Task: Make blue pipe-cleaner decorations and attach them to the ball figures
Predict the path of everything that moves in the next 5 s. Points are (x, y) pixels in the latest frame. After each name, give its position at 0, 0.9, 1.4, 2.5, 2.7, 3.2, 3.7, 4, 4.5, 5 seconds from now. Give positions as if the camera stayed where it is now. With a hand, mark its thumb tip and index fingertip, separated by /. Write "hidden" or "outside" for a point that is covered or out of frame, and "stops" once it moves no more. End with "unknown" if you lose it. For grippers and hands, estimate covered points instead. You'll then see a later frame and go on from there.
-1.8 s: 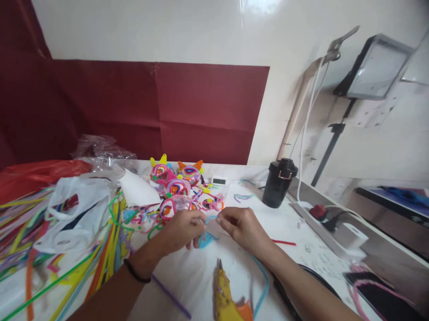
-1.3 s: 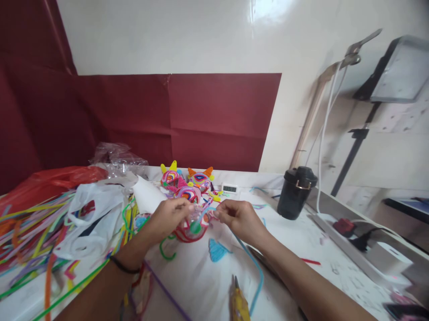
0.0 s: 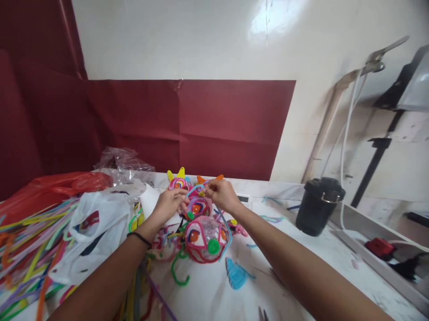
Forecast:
long light-blue pipe cleaner: (221, 214) (219, 208) (222, 208) (219, 209) (218, 210) (216, 209) (214, 209) stops
left hand: (186, 197)/(190, 195) (186, 196)/(188, 196) (187, 197)/(189, 197) (188, 197)/(190, 197) (187, 196)/(190, 195) (185, 191)/(191, 182) (186, 190)/(191, 180) (186, 191)/(191, 179) (187, 191)/(192, 180) (185, 189)/(189, 186)
right hand: (205, 189)/(206, 194) (194, 183)/(193, 185) (198, 186)/(196, 188) (199, 189)/(197, 191) (200, 189)/(197, 190) (198, 185)/(195, 187) (196, 181)/(193, 185) (195, 181)/(192, 187) (195, 183)/(193, 189) (195, 182)/(193, 184)

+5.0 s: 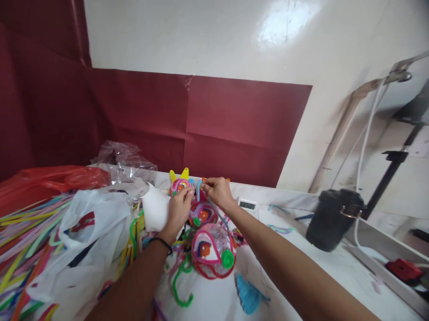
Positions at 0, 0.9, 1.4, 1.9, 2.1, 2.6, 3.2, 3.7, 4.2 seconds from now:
long light-blue pipe cleaner: (219, 216) (223, 217) (223, 217) (224, 218) (224, 218) (204, 191) stops
left hand: (191, 192)/(196, 189) (192, 199)/(195, 196) stops

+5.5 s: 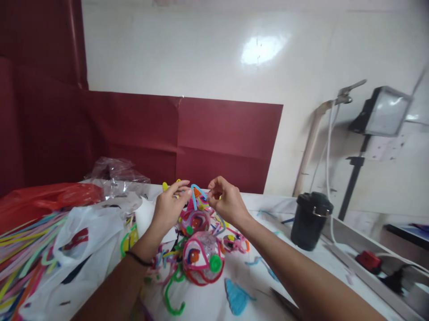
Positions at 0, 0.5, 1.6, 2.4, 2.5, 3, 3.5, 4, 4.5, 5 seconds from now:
long light-blue pipe cleaner: (202, 192) (298, 286) (259, 255) (293, 275) (292, 272) (286, 271) (276, 266) (276, 266) (272, 266) (263, 263)
left hand: (190, 190)/(190, 183) (243, 211)/(243, 222) (256, 229)/(257, 236) (270, 241)/(270, 243) (268, 240)/(267, 235) (271, 245)/(268, 251) (270, 238)/(265, 246) (268, 232)/(266, 230) (282, 249)/(275, 240) (270, 238)/(267, 238)
right hand: (213, 197)/(210, 190) (256, 219)/(255, 203) (270, 235)/(273, 219) (274, 235)/(284, 220) (275, 234)/(285, 220) (283, 230)/(291, 217) (281, 237)/(277, 221) (285, 231)/(279, 218) (287, 228)/(282, 217) (285, 237)/(276, 234)

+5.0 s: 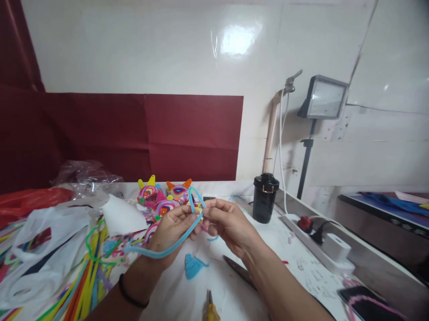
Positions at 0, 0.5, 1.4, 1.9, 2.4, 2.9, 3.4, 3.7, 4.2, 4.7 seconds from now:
long light-blue pipe cleaner: (188, 233) (187, 230) (183, 222) (183, 215) (184, 213) (186, 207) (186, 207) (185, 208) (189, 209) (197, 212)
left hand: (199, 214)/(200, 215) (199, 214)/(198, 215) (198, 217)/(197, 210) (199, 216)/(196, 216) (199, 214)/(198, 216) (194, 213)/(194, 218) (195, 210)/(193, 218) (194, 210)/(190, 216) (198, 214)/(194, 221) (200, 218)/(195, 223)
right hand: (201, 210)/(203, 210) (202, 208)/(207, 213) (204, 208)/(208, 210) (203, 208)/(209, 211) (204, 207)/(208, 211) (201, 208)/(208, 212) (194, 214)/(199, 218) (195, 215)/(200, 213) (206, 211)/(209, 213) (243, 239)/(243, 242)

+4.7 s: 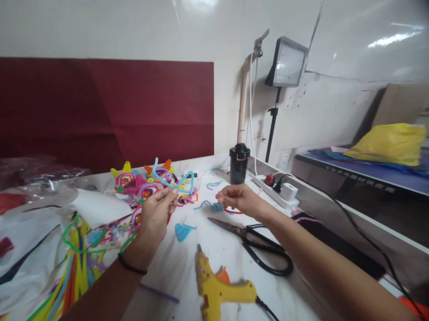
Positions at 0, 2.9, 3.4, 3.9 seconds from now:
long light-blue pipe cleaner: (177, 189) (181, 245) (182, 246) (175, 246)
yellow hot glue gun: (216, 289) hidden hidden (221, 250)
left hand: (180, 193)/(177, 198) (178, 246)/(181, 241) stops

